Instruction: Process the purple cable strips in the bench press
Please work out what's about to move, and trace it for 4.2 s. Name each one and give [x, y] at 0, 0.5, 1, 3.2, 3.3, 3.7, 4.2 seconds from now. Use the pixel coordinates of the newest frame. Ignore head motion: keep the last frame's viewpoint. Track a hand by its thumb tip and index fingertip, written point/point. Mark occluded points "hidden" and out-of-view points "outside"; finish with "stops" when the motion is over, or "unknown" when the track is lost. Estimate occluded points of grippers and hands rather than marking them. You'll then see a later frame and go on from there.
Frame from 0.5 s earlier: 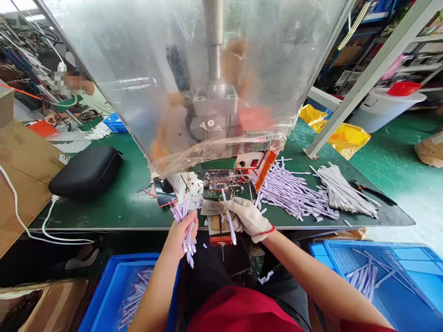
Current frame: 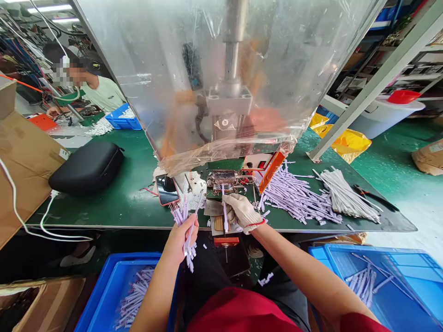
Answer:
bundle of purple cable strips: [185, 228] [190, 226] [195, 217] hidden hidden hidden hidden
left hand: [195, 214]/[195, 226] [207, 226]/[200, 236] [213, 217]/[212, 212] unknown
right hand: [222, 196]/[227, 203] [224, 201]/[228, 208] [284, 211]/[281, 215] [269, 257]/[262, 249] [295, 234]/[289, 224] [300, 200]/[297, 198] [311, 187]/[301, 182]

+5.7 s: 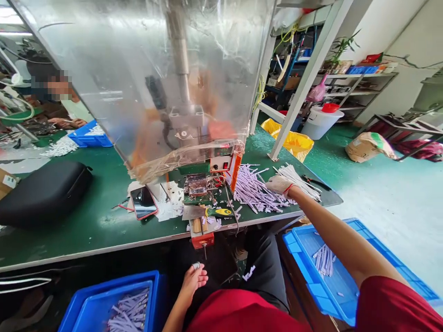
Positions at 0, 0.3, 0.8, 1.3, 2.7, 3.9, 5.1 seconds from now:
bundle of purple cable strips: hidden [260, 217] [208, 210] [205, 210] [207, 209] [177, 236] [196, 212]
left hand: [205, 262]/[204, 267] [204, 269]/[202, 273] [183, 260]/[185, 261] [179, 254]/[181, 254] [210, 197]/[208, 204] [178, 220]/[179, 230] [210, 203]/[209, 210]

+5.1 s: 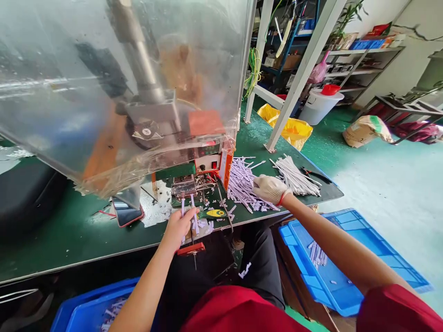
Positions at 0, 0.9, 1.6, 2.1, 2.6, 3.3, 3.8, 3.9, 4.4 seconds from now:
bundle of purple cable strips: [183, 219] [143, 252] [152, 250] [139, 237] [181, 216] [142, 252] [146, 255] [148, 253] [164, 242]
purple cable strip: [195, 214] [151, 246] [169, 237] hidden hidden hidden hidden hidden hidden
purple cable strip: hidden [193, 217] [194, 214] [194, 214] [194, 216] [155, 244] [162, 239] [168, 234] hidden
left hand: [198, 208]/[199, 214] [151, 235]/[154, 248] [172, 237]/[171, 245] [160, 227]/[161, 235] [192, 205]/[191, 213] [154, 234]/[154, 249] [160, 236]/[161, 249] [164, 236]/[164, 248] [170, 242]/[168, 251]
right hand: [255, 187]/[258, 189] [186, 209]/[193, 218] [186, 215]/[192, 217] [243, 185]/[242, 188] [247, 174]/[248, 176] [185, 208]/[191, 216] [185, 203]/[190, 212] [185, 203]/[192, 210] [219, 220]/[220, 227]

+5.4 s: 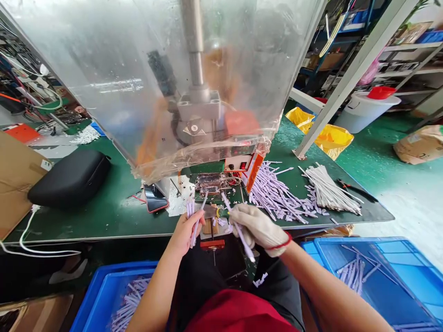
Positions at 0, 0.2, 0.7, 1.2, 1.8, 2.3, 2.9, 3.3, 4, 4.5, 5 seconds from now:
bundle of purple cable strips: [191, 221] [177, 227] [172, 236] [180, 231] [178, 227] [193, 219] [166, 238] [169, 239] [197, 237] [179, 226] [192, 215]
purple cable strip: [201, 212] [184, 228] [180, 233] [198, 222] hidden hidden hidden hidden hidden hidden hidden
purple cable strip: [238, 228] [215, 217] [212, 211] [211, 213] [211, 213] [203, 211] [177, 237] [181, 233] [213, 247] hidden hidden
purple cable strip: hidden hidden hidden hidden hidden [279, 185] [211, 212] [210, 213] [210, 211] [210, 211] [203, 212]
left hand: [203, 210]/[202, 224] [188, 217]/[190, 234] [185, 224]/[187, 238] [196, 230]/[194, 242] [190, 215]/[190, 217] [206, 206]/[204, 216] [179, 223]/[179, 235] [184, 223]/[183, 236] [211, 245]/[204, 254] [192, 216]/[192, 218] [206, 208]/[205, 217]
right hand: [231, 211]/[235, 223] [210, 204]/[215, 213] [209, 200]/[211, 208] [210, 213]/[211, 210] [276, 181]/[276, 183] [276, 191]/[276, 190] [207, 202]/[212, 212] [206, 201]/[210, 210] [222, 243]/[228, 250] [284, 179]/[280, 177] [294, 168]/[292, 167]

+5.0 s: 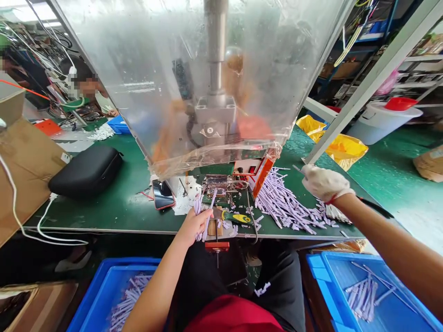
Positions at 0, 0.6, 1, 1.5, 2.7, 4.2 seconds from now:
bundle of purple cable strips: [199, 215] [181, 223] [176, 229] [176, 232] [216, 210] outside
purple cable strip: [210, 212] [196, 224] [191, 227] [190, 232] hidden hidden
purple cable strip: [299, 169] [221, 227] [223, 216] [222, 214] [223, 214] hidden
left hand: [213, 209]/[211, 217] [198, 217]/[201, 226] [193, 221]/[195, 229] [193, 224]/[193, 233] [226, 210]/[221, 215] [121, 328]/[123, 329]
right hand: [303, 176]/[301, 175] [226, 213]/[223, 215] [221, 205]/[220, 217] [220, 200]/[219, 211] [251, 248]/[250, 256] [232, 229]/[232, 217]

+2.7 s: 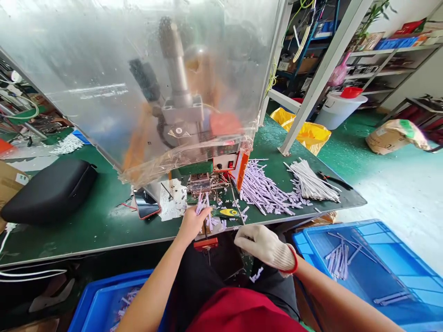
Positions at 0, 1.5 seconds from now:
bundle of purple cable strips: [201, 208] outside
left hand: [211, 207]/[208, 213] outside
right hand: [237, 239]/[238, 247] [220, 224]/[219, 213]

